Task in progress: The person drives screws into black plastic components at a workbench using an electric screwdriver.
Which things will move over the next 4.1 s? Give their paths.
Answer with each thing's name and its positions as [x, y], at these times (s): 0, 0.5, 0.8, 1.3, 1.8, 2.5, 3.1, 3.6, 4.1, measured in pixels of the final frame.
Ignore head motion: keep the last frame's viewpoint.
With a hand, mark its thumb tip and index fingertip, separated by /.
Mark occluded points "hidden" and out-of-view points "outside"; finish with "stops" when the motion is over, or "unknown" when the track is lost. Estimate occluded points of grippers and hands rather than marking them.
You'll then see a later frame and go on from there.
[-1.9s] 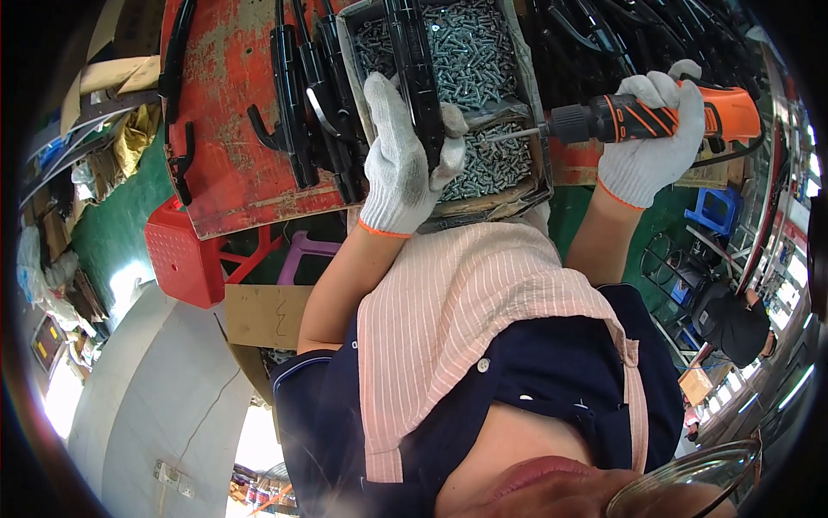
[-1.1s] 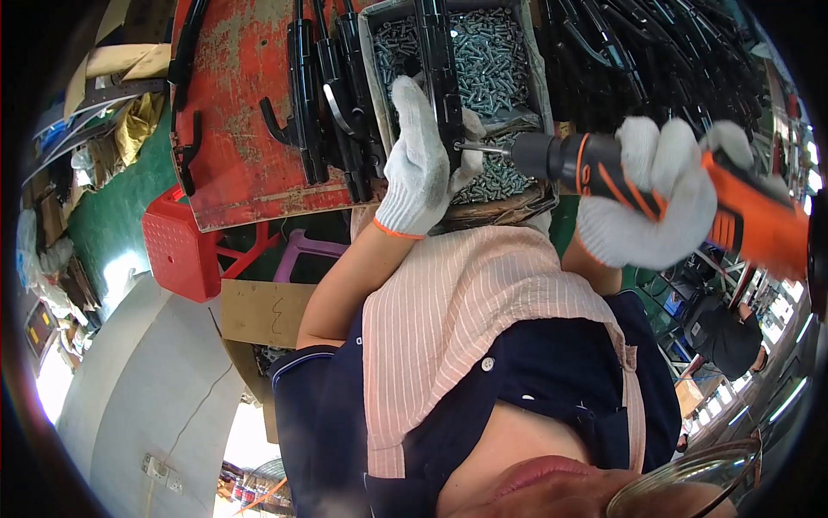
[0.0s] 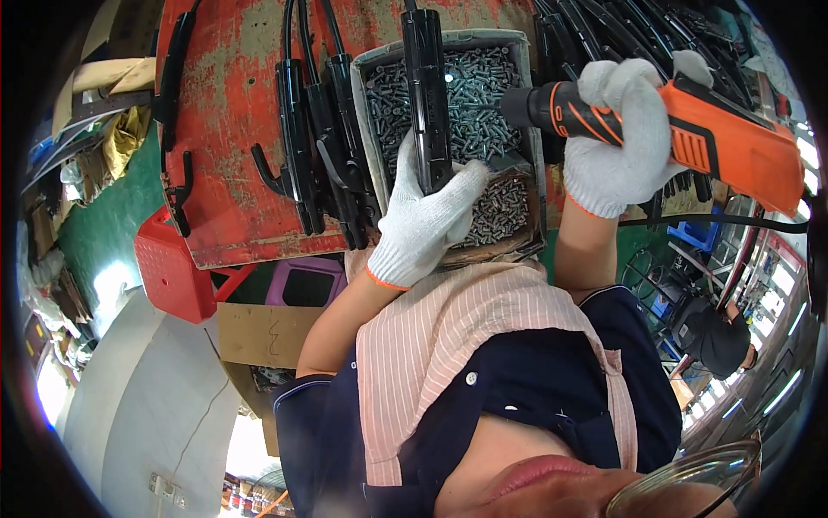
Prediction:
orange and black electric screwdriver: [653, 127] [675, 143] [680, 161] [670, 167] [643, 158] [663, 241] [650, 234] [644, 238] [737, 268]
black plastic handle with cable: [428, 101] [432, 97] [432, 96] [435, 95] [431, 95] [441, 93] [449, 99] [454, 97] [346, 121]
left hand: [475, 167]/[445, 143] [483, 163]/[439, 131] [487, 163]/[429, 124] [490, 165]/[439, 124] [491, 166]/[434, 122] [492, 165]/[433, 124] [496, 177]/[442, 128] [501, 175]/[440, 130] [402, 212]/[377, 150]
right hand: [714, 164]/[662, 89] [706, 118]/[730, 108] [731, 150]/[750, 134] [720, 158]/[734, 138] [700, 141]/[714, 119] [677, 200]/[726, 173] [675, 224]/[702, 210] [640, 214]/[719, 184] unknown

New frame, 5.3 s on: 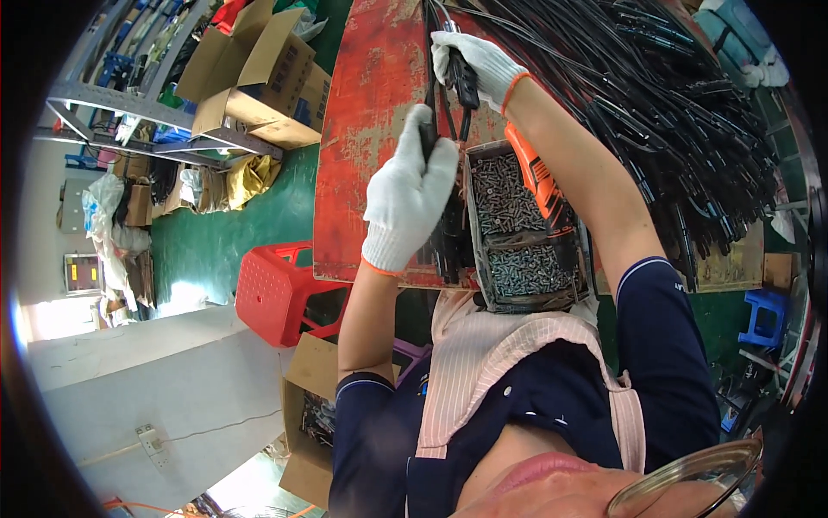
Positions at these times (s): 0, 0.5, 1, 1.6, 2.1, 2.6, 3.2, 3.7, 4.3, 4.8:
orange and black electric screwdriver: [534, 175] [534, 175] [534, 175] [641, 206] [645, 219] [659, 226] [656, 218] [642, 212] [614, 230] [653, 184]
black plastic handle with cable: [462, 78] [447, 130] [485, 148] [499, 179] [499, 188] [502, 197] [503, 200] [507, 197] [507, 187] [503, 173]
left hand: [445, 148]/[427, 122] [414, 118]/[409, 99] [520, 161]/[489, 137] [509, 201]/[509, 208] [519, 205]/[521, 208] [480, 191]/[519, 216] [469, 188]/[513, 193] [481, 192]/[515, 196] [477, 191]/[517, 198] [520, 209]/[509, 200]
right hand: [432, 37]/[431, 57] [414, 45]/[425, 59] [452, 56]/[472, 45] [653, 203]/[629, 154] [642, 201]/[652, 172] [683, 201]/[684, 189] [691, 185]/[689, 171] [674, 181]/[673, 177] [597, 220]/[635, 190] [669, 166]/[670, 126]

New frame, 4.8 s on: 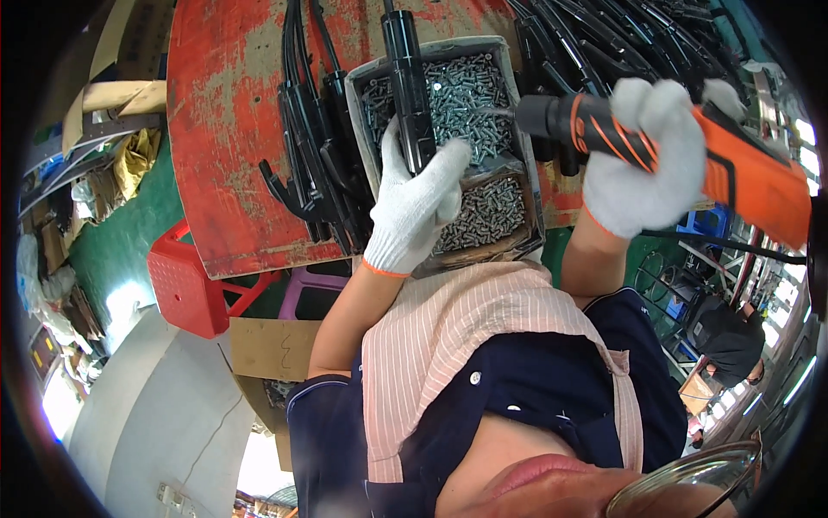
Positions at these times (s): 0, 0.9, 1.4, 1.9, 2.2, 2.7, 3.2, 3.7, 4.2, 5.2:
orange and black electric screwdriver: [666, 145] [658, 133] [677, 138] [647, 132] [633, 146] [606, 169] [676, 152] [695, 235] [684, 176] [553, 442]
black plastic handle with cable: [409, 93] [403, 96] [409, 94] [414, 93] [411, 93] [427, 97] [414, 81] [254, 150] [252, 178] [252, 178]
left hand: [440, 144]/[420, 127] [455, 156]/[428, 138] [467, 149]/[424, 123] [473, 154]/[409, 120] [473, 152]/[406, 121] [476, 163]/[425, 127] [468, 156]/[419, 113] [292, 201]/[248, 172] [234, 172]/[222, 157] [252, 149]/[245, 134]
right hand: [701, 134]/[709, 77] [691, 131]/[682, 87] [710, 120]/[725, 95] [702, 116]/[717, 97] [688, 131]/[705, 92] [634, 150]/[697, 112] [621, 113]/[698, 66] [728, 227]/[738, 204] [716, 157]/[736, 140] [545, 461]/[587, 423]

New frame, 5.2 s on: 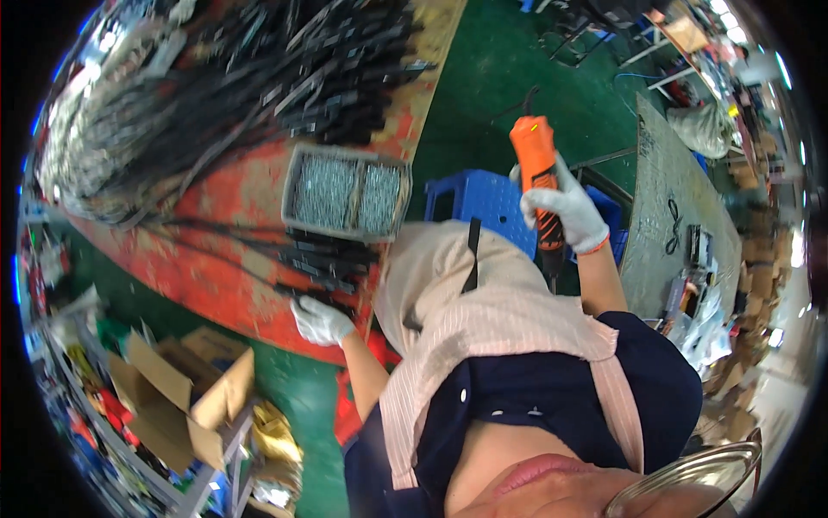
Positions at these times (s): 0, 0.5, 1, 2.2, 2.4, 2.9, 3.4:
orange and black electric screwdriver: [541, 188] [449, 186] [518, 195] [518, 140] [539, 136] [531, 160] [473, 154]
left hand: [304, 300]/[295, 303] [306, 300]/[297, 303] [298, 301]/[288, 305] [299, 304]/[290, 308] [296, 312]/[282, 321] [512, 114]/[514, 128] [486, 166]/[479, 160]
right hand: [532, 196]/[528, 157] [439, 210]/[431, 152] [510, 217]/[504, 159] [512, 148]/[506, 111] [533, 139]/[531, 109] [531, 175]/[519, 167] [492, 147]/[493, 141]

